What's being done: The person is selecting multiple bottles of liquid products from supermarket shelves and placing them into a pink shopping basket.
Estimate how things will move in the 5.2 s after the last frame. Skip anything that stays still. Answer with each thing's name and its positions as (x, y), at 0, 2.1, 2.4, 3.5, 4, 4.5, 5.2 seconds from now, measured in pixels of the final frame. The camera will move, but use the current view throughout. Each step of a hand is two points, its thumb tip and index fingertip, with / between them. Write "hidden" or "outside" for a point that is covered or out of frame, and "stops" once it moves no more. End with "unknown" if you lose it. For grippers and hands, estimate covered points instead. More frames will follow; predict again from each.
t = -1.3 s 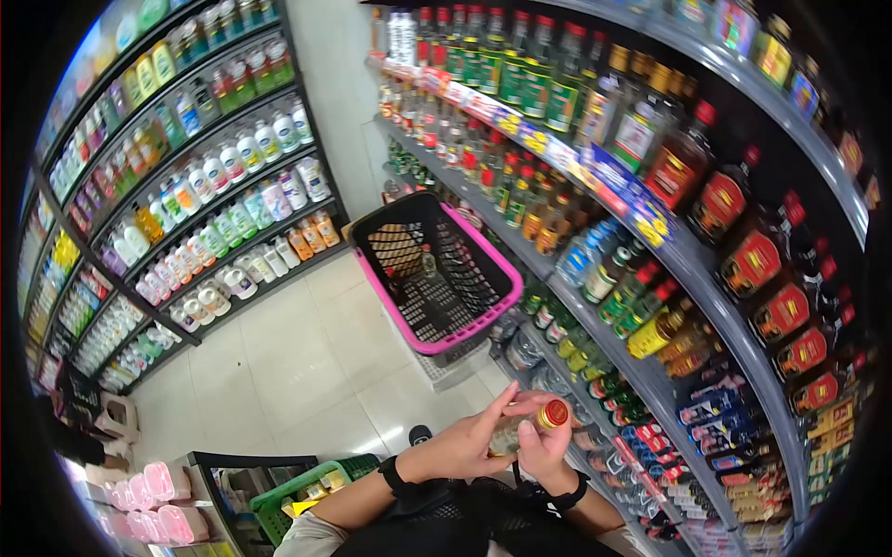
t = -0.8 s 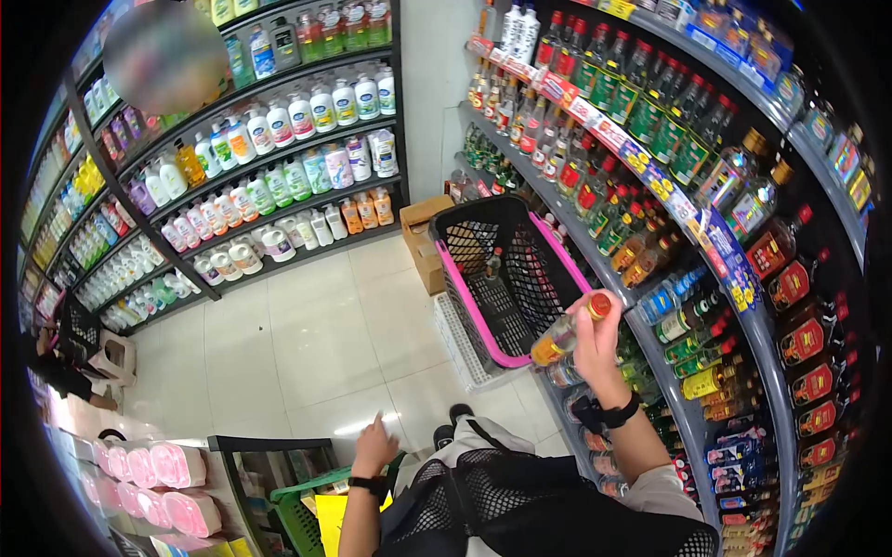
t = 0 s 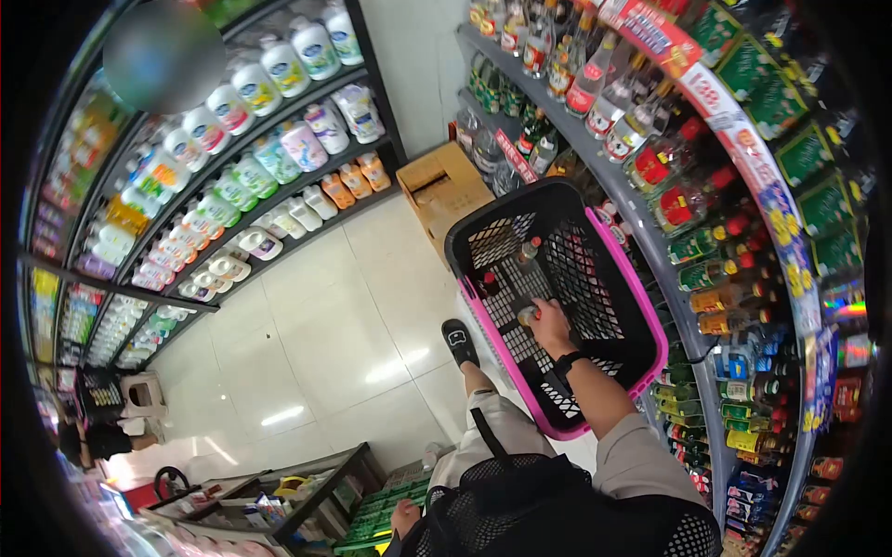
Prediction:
clear bottle with yellow label and red-gold cap: (527, 313) (508, 289) stops
flat dark liquor bottle with red label and cap: (836, 418) (836, 418) (836, 418) hidden hidden hidden (738, 527)
left hand: (412, 506)/(406, 502) (442, 280)/(450, 275) (631, 386)/(631, 379) unknown
right hand: (530, 317)/(536, 299) (608, 388)/(611, 384) (585, 496)/(585, 491) unknown

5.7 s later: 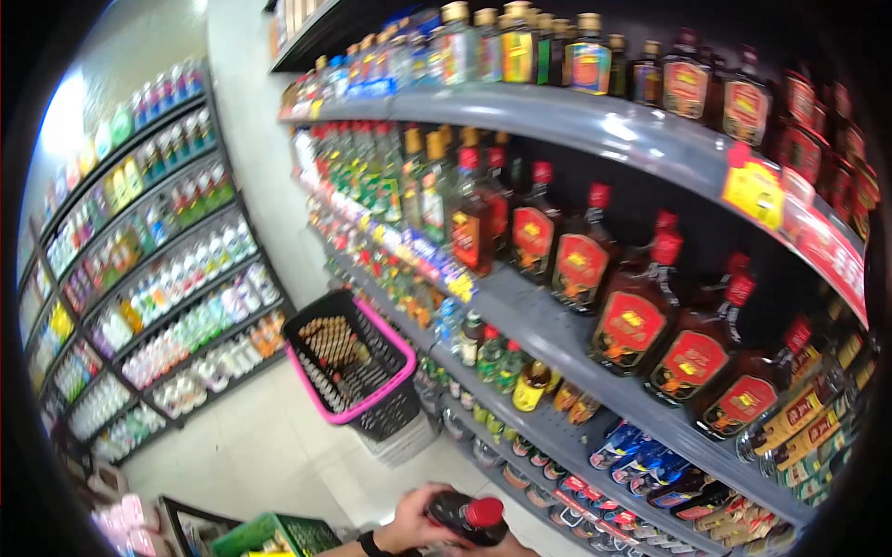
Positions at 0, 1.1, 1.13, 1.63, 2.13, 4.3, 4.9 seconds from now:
flat dark liquor bottle with red label and cap: (463, 515) (294, 397) (296, 392) (339, 355) (338, 363) hidden hidden
left hand: (466, 534)/(453, 490) (224, 401)/(220, 385) (221, 399)/(218, 385) (236, 421)/(235, 424) (217, 421)/(216, 426) (282, 378)/(290, 379) (387, 445)/(394, 447)
right hand: (441, 548)/(444, 517) (247, 369)/(248, 362) (250, 363)/(252, 357) (312, 328)/(323, 327) (321, 334)/(331, 333) (345, 464)/(350, 468) (360, 520)/(366, 521)

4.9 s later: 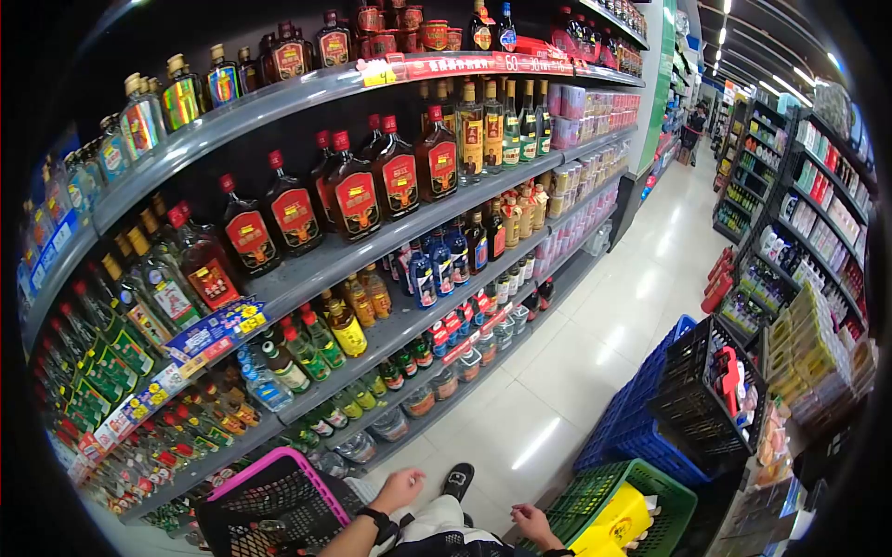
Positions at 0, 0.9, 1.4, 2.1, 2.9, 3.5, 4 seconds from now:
blue bottle with gold cap: (422, 278) (428, 284) (425, 295) (514, 324) (477, 547) outside outside
left hand: (421, 482)/(423, 476) (434, 242)/(414, 236) (431, 254)/(432, 257) (511, 282)/(494, 273) (511, 556)/outside outside outside
right hand: (515, 511)/(513, 508) (571, 373)/(570, 374) (592, 312)/(589, 313) (551, 306)/(521, 300) (528, 540)/(460, 549) outside outside

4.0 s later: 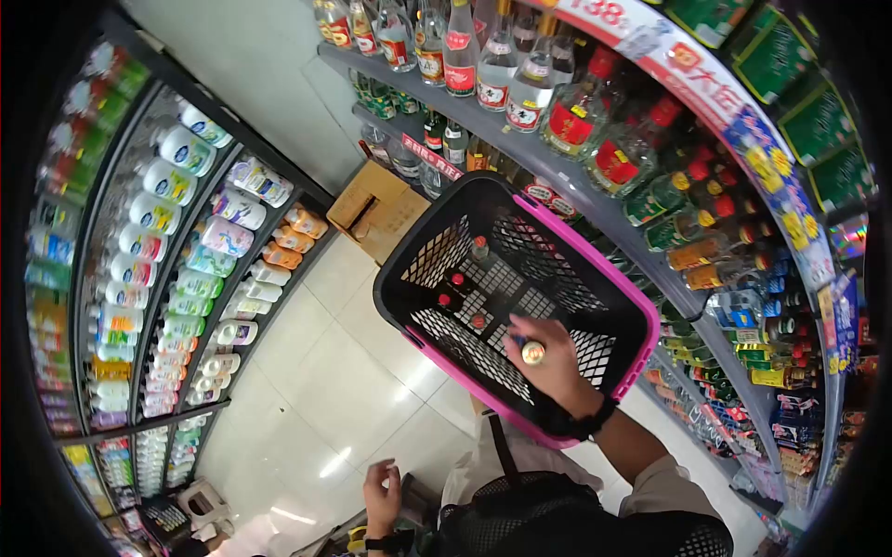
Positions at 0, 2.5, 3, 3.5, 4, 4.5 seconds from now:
blue bottle with gold cap: (525, 344) (489, 292) stops

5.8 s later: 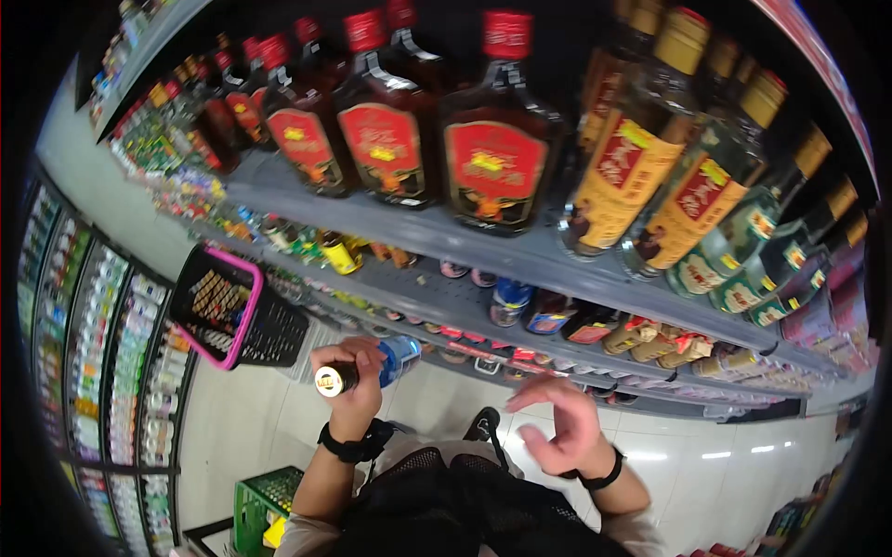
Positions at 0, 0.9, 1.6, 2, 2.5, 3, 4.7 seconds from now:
blue bottle with gold cap: (374, 365) (198, 500) (164, 434) (146, 393) (146, 340) (188, 296) (218, 294)
left hand: (365, 349)/(346, 356) (169, 482)/(166, 489) (120, 422)/(111, 401) (127, 382)/(123, 368) (128, 355)/(129, 350) (174, 418)/(177, 429) (148, 371)/(151, 374)
right hand: (520, 425)/(522, 394) (150, 523)/(147, 506) (165, 446)/(153, 420) (119, 384)/(111, 361) (130, 329)/(129, 329) (173, 288)/(184, 286) (208, 277)/(219, 273)

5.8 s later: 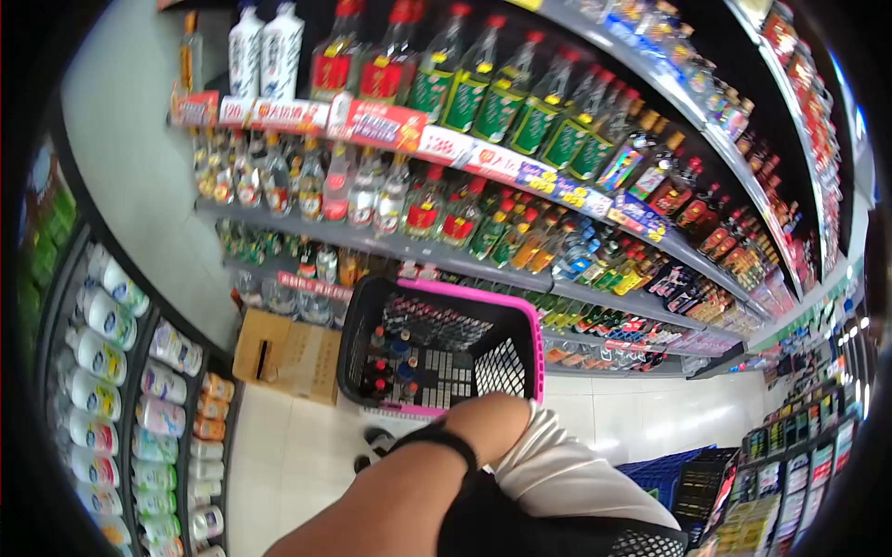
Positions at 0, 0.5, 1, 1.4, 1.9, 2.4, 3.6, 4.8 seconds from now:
amber bottle with yellow label and gold cap: (642, 265) (642, 265) (642, 265) (642, 265) (642, 265) (642, 265) (670, 265) (695, 345)
left hand: (404, 533)/(409, 534) (360, 441)/(360, 444) (417, 400)/(411, 402) (510, 417)/(501, 419) (613, 377)/(608, 378) (673, 274)/(672, 264) (691, 261)/(692, 254) (733, 337)/(722, 314)

